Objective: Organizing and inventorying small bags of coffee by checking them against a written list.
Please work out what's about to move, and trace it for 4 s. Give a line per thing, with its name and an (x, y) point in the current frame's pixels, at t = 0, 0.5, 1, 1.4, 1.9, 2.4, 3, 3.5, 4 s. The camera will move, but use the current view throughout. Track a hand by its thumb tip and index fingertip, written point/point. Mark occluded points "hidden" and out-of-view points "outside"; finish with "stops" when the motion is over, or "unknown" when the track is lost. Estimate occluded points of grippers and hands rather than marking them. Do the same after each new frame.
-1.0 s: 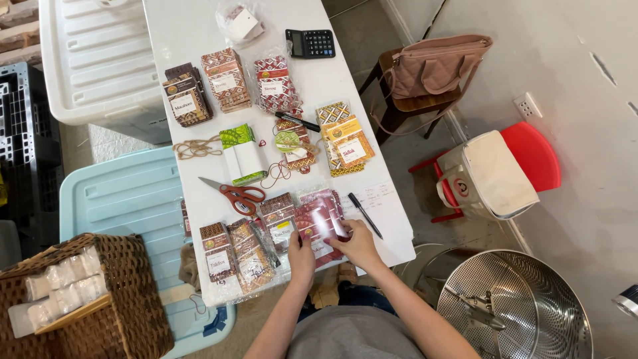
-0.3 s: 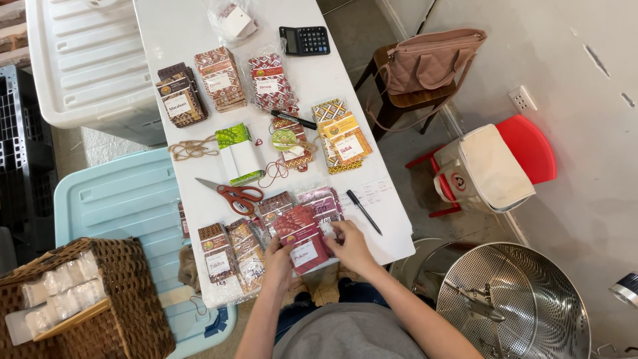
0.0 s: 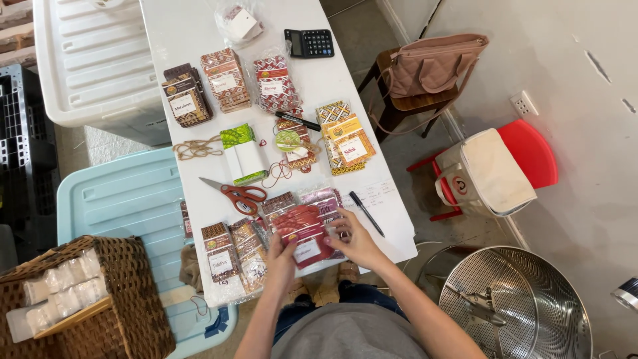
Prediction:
stack of red coffee packets: (303, 236) (326, 234) (319, 226) (321, 222) (323, 228) (325, 246) (261, 262) (325, 239) (326, 237)
left hand: (299, 245)/(294, 229) (324, 237)/(314, 211) (321, 232)/(312, 208) (319, 218)/(324, 212) (321, 225)/(323, 227) (319, 251)/(319, 244) (259, 267)/(248, 255) (323, 243)/(321, 235) (328, 240)/(324, 232)
right hand: (325, 242)/(336, 209) (328, 239)/(333, 205) (333, 218)/(328, 202) (338, 215)/(324, 201) (337, 211)/(327, 220) (345, 227)/(327, 234) (323, 246)/(325, 235) (335, 230)/(323, 224) (336, 225)/(323, 225)

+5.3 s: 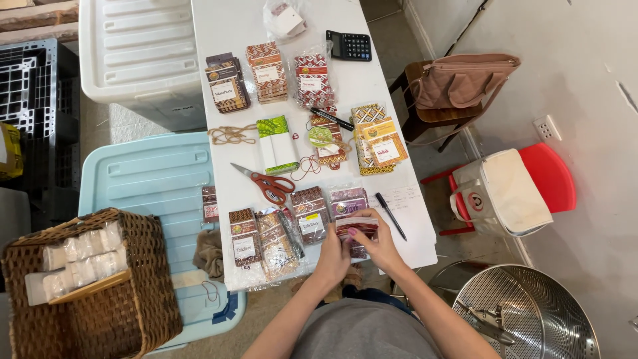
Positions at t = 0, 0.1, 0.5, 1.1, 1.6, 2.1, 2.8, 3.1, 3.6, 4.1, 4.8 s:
stack of red coffee packets: (356, 227) (353, 233) (339, 252) (328, 275) (318, 287) (317, 291) (351, 259) (355, 246) (327, 250) (304, 262) (308, 242)
thin red rubber band: (308, 166) (308, 166) (308, 166) (308, 166) (308, 166) (308, 166) (308, 166) (308, 166) (308, 166) (300, 166) (322, 172)
left hand: (352, 238)/(349, 228) (353, 242)/(348, 230) (341, 255)/(336, 241) (331, 279)/(333, 271) (321, 290)/(323, 280) (319, 293)/(321, 281) (350, 263)/(349, 256) (355, 250)/(350, 237) (330, 255)/(322, 246) (307, 268)/(300, 261) (309, 249)/(301, 239)
right hand: (347, 230)/(353, 217) (347, 229)/(349, 221) (332, 238)/(336, 231) (316, 260)/(318, 245) (312, 272)/(313, 259) (310, 273)/(313, 264) (349, 239)/(347, 235) (367, 211)/(347, 203) (313, 176)/(313, 176) (314, 171)/(306, 173) (326, 163)/(326, 159)

